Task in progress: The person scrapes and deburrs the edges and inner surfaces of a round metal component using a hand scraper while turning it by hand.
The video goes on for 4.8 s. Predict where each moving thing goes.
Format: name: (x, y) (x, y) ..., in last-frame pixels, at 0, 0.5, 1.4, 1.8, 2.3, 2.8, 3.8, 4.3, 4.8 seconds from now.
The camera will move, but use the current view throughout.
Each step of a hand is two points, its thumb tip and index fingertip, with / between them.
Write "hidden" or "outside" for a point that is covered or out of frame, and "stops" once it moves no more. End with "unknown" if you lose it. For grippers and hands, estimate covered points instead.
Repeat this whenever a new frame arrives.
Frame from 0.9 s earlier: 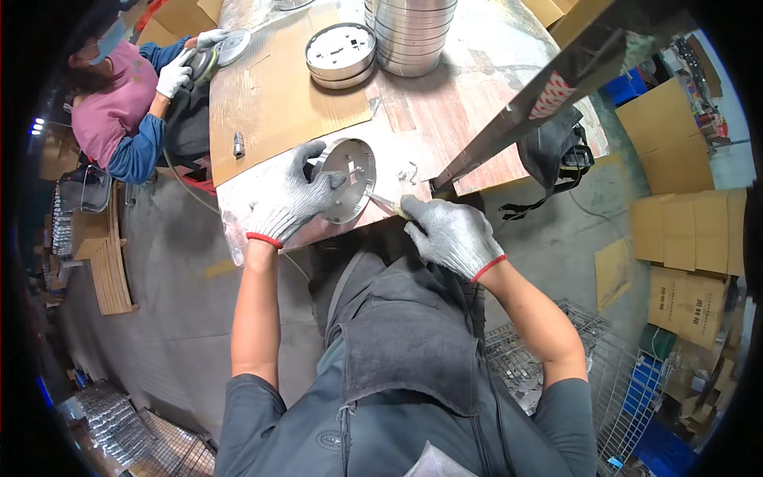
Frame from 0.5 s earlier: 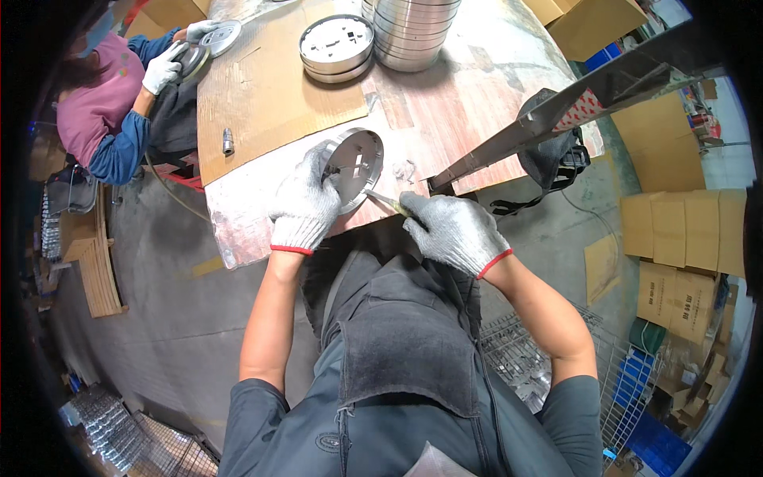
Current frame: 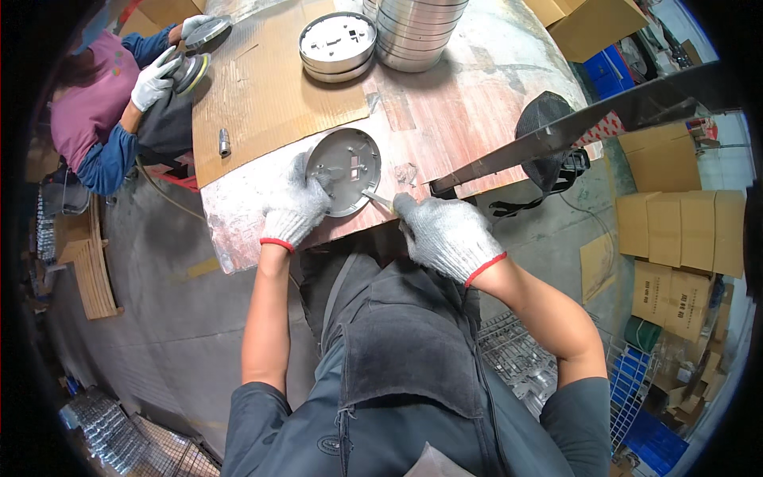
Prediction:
round metal housing with cutouts: (343, 172) (339, 168) (348, 170) (340, 170) (334, 171) (326, 165) (295, 161) (330, 38) (336, 42)
hand scraper: (389, 206) (389, 205) (391, 204) (387, 208) (381, 204) (369, 198) (384, 178) (371, 159) (369, 157)
left hand: (315, 174)/(312, 154) (316, 173)/(311, 161) (318, 174)/(313, 164) (314, 175)/(309, 167) (313, 178)/(305, 170) (304, 173)/(295, 173) (290, 173)/(275, 167) (315, 37)/(284, 27) (326, 51)/(297, 39)
right hand: (410, 224)/(415, 213) (411, 223)/(415, 210) (414, 224)/(413, 208) (409, 227)/(409, 213) (400, 227)/(401, 211) (384, 217)/(386, 198) (387, 189)/(384, 172) (375, 170)/(377, 146) (375, 174)/(377, 151)

